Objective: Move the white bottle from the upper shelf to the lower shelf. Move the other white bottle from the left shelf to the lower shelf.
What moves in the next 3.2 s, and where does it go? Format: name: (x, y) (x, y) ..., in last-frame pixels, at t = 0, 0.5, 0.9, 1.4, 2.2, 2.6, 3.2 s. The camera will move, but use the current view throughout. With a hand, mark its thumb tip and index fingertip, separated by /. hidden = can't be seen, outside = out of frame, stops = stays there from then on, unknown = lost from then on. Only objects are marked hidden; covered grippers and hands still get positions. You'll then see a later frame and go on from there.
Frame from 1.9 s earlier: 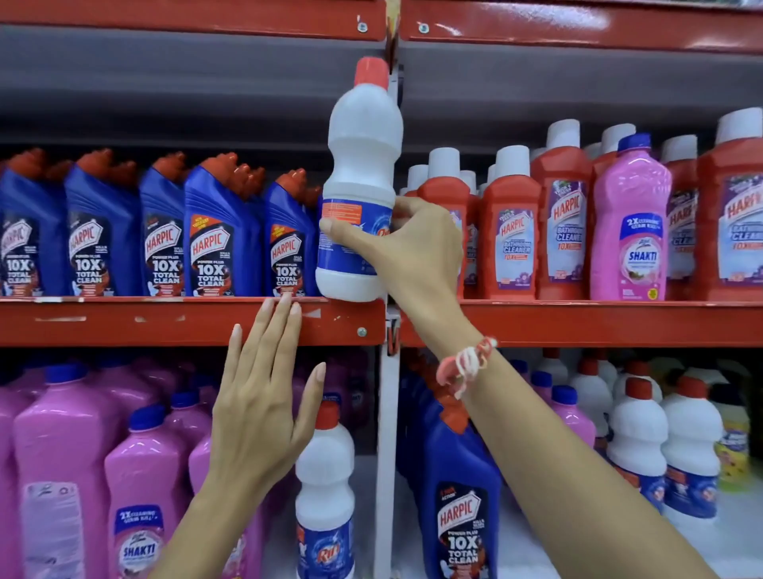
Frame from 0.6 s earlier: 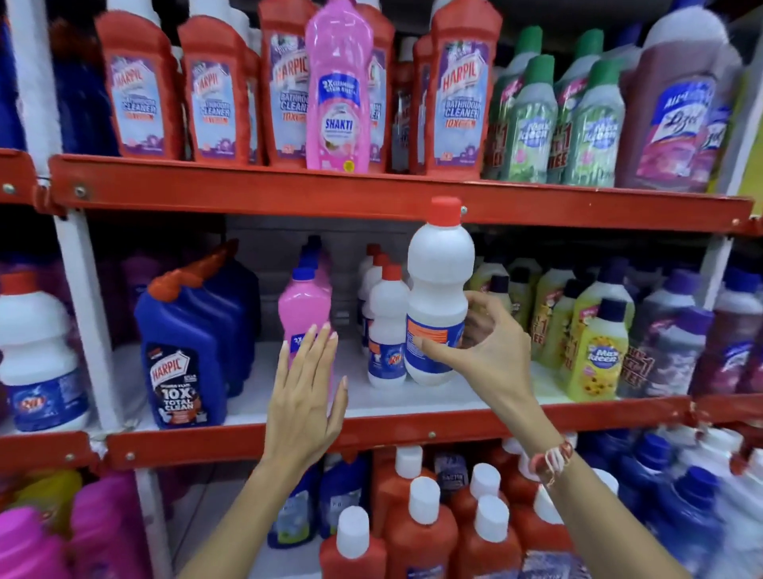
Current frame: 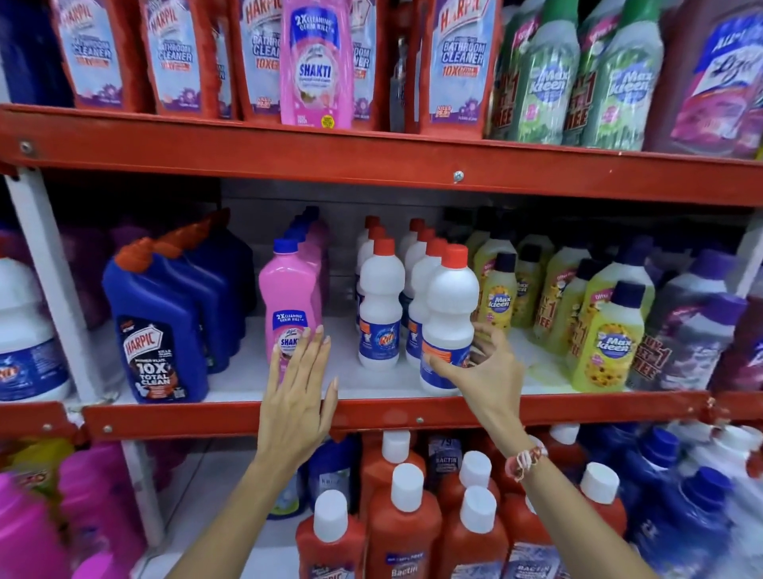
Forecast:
left hand: (332, 378)/(323, 337) (330, 380)/(324, 340) (311, 393)/(303, 348) (174, 390)/(175, 345) outside outside outside
right hand: (427, 359)/(467, 327) (427, 363)/(472, 333) (430, 354)/(472, 327) (292, 354)/(298, 334) outside/(3, 327) outside/(31, 317) outside/(27, 308)

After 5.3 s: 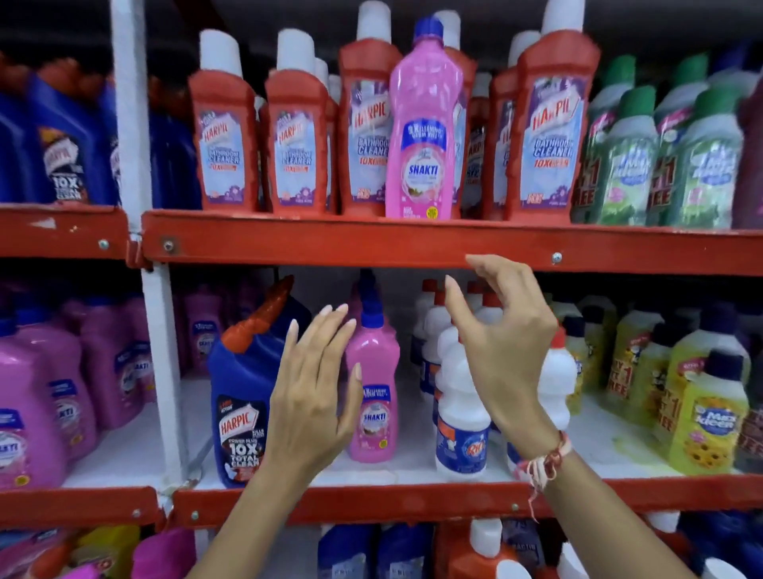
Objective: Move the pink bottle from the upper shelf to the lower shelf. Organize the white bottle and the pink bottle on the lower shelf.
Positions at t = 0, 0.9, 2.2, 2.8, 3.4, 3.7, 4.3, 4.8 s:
pink Shakti bottle with blue cap: (423, 123) (433, 114) (411, 368) (394, 408) (388, 402) stops
left hand: (353, 361)/(346, 319) (325, 257)/(306, 205) (337, 449)/(330, 401) (336, 483)/(331, 438) (341, 492)/(333, 445) (353, 490)/(354, 449) (542, 464)/(514, 428) (542, 428)/(528, 410)
right hand: (457, 280)/(472, 261) (385, 150)/(462, 108) (359, 415)/(433, 360) (351, 455)/(413, 400) (355, 454)/(412, 395) (395, 444)/(422, 404) (577, 412)/(563, 391) (605, 413)/(545, 428)

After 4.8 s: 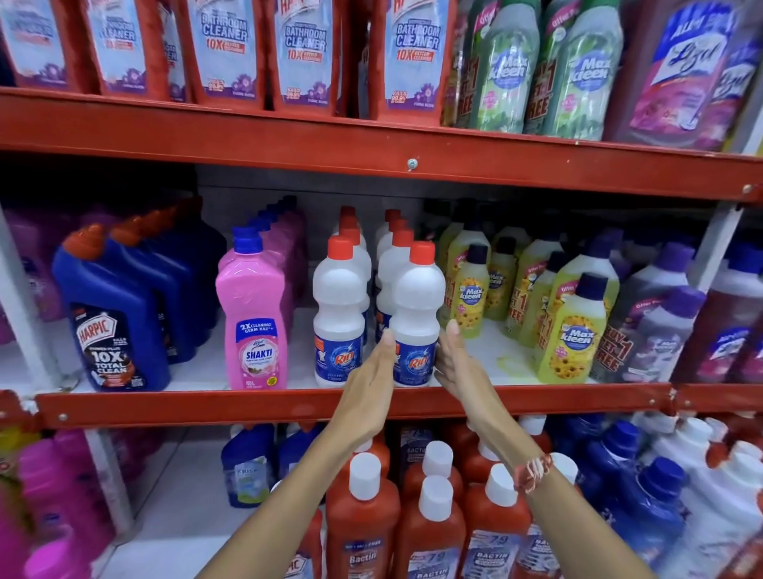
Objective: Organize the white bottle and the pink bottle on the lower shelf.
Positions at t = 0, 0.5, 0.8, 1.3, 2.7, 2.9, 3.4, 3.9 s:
left hand: (391, 333)/(400, 322) (383, 323)/(398, 320) (353, 333)/(383, 339) (299, 334)/(314, 321) (184, 347)/(215, 335) (184, 339)/(232, 335) (176, 328)/(215, 342) (187, 336)/(215, 335)
right hand: (449, 318)/(410, 338) (447, 323)/(421, 330) (461, 321)/(433, 327) (361, 315)/(355, 314) (285, 323)/(284, 330) (283, 320)/(253, 351) (276, 325)/(263, 343) (262, 343)/(260, 337)

